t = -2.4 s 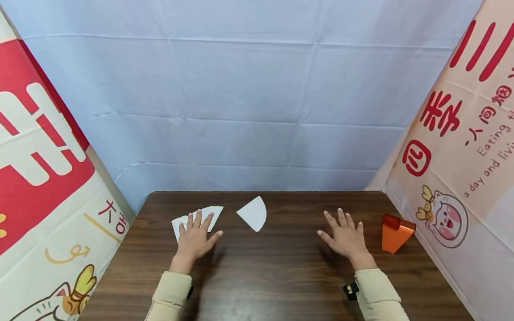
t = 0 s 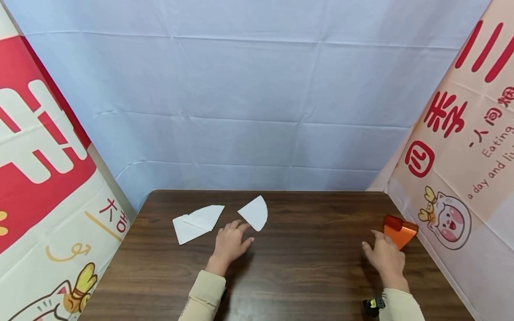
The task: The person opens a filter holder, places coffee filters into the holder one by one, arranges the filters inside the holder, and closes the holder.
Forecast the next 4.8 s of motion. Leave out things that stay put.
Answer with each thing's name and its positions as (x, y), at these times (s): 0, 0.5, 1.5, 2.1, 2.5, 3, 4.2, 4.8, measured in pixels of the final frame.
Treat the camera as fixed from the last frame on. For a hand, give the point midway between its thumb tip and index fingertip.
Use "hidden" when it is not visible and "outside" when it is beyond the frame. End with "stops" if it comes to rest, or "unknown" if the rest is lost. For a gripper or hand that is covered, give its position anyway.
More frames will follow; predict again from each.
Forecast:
orange filter holder with translucent lid: (399, 231) (399, 231) (399, 231) (399, 232) (399, 232) (399, 232) (404, 228) (384, 233)
left hand: (257, 231) (263, 233) (273, 234) (281, 233) (283, 232) (283, 231) (286, 225) (278, 228)
right hand: (374, 239) (385, 244) (407, 247) (409, 240) (406, 239) (404, 241) (412, 238) (395, 243)

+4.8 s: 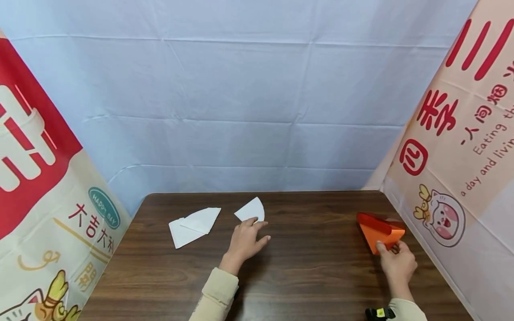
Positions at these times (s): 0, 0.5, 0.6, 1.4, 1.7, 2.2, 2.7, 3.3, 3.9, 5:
orange filter holder with translucent lid: (379, 232) (364, 228) (360, 228) (340, 227) (333, 228) (325, 230) (320, 232) stops
left hand: (274, 229) (268, 231) (267, 231) (257, 233) (252, 234) (244, 235) (237, 238) (231, 240) (240, 239) (269, 236)
right hand: (391, 242) (375, 239) (371, 239) (355, 234) (349, 233) (344, 233) (341, 232) stops

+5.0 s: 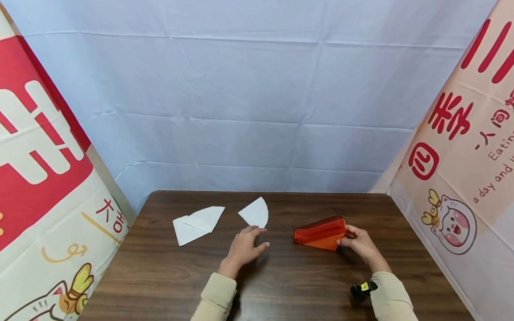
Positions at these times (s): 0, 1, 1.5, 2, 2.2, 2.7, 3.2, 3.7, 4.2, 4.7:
left hand: (273, 236) (304, 234) (312, 231) (319, 228) (323, 227) (328, 228) (329, 227) (328, 227) (322, 224) (316, 225)

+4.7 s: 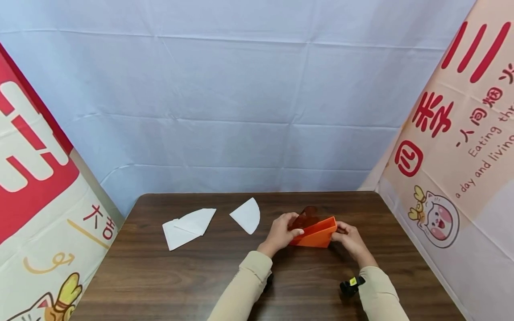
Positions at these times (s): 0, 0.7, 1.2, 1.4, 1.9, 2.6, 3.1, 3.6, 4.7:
left hand: (307, 224) (299, 226) (290, 228) (285, 230) (282, 232) (274, 234) (262, 226) (251, 216) (250, 218)

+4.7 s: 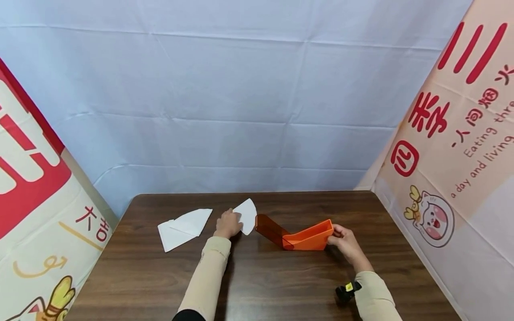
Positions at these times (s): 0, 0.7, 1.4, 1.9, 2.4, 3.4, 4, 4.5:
white paper coffee filter: (246, 216) (243, 221) (243, 225) (241, 225) (241, 222) (233, 206) stops
left hand: (247, 218) (243, 218) (243, 217) (244, 211) (242, 212) (227, 205) stops

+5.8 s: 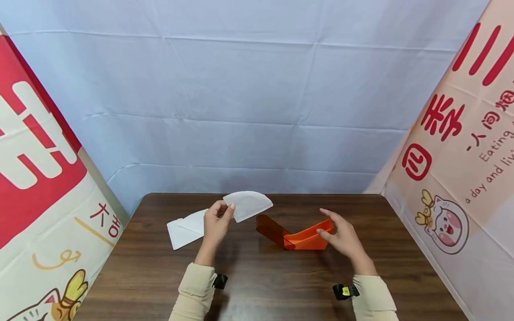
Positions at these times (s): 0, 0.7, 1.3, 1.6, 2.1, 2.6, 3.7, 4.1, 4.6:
white paper coffee filter: (247, 205) (264, 207) (274, 210) (275, 211) (277, 215) (282, 222) (281, 226) (281, 221) (289, 219)
left hand: (239, 206) (256, 206) (264, 208) (265, 210) (265, 202) (272, 214) (272, 223) (270, 221) (278, 217)
right hand: (325, 220) (309, 212) (301, 213) (303, 214) (306, 211) (304, 213) (301, 219) (307, 218) (319, 219)

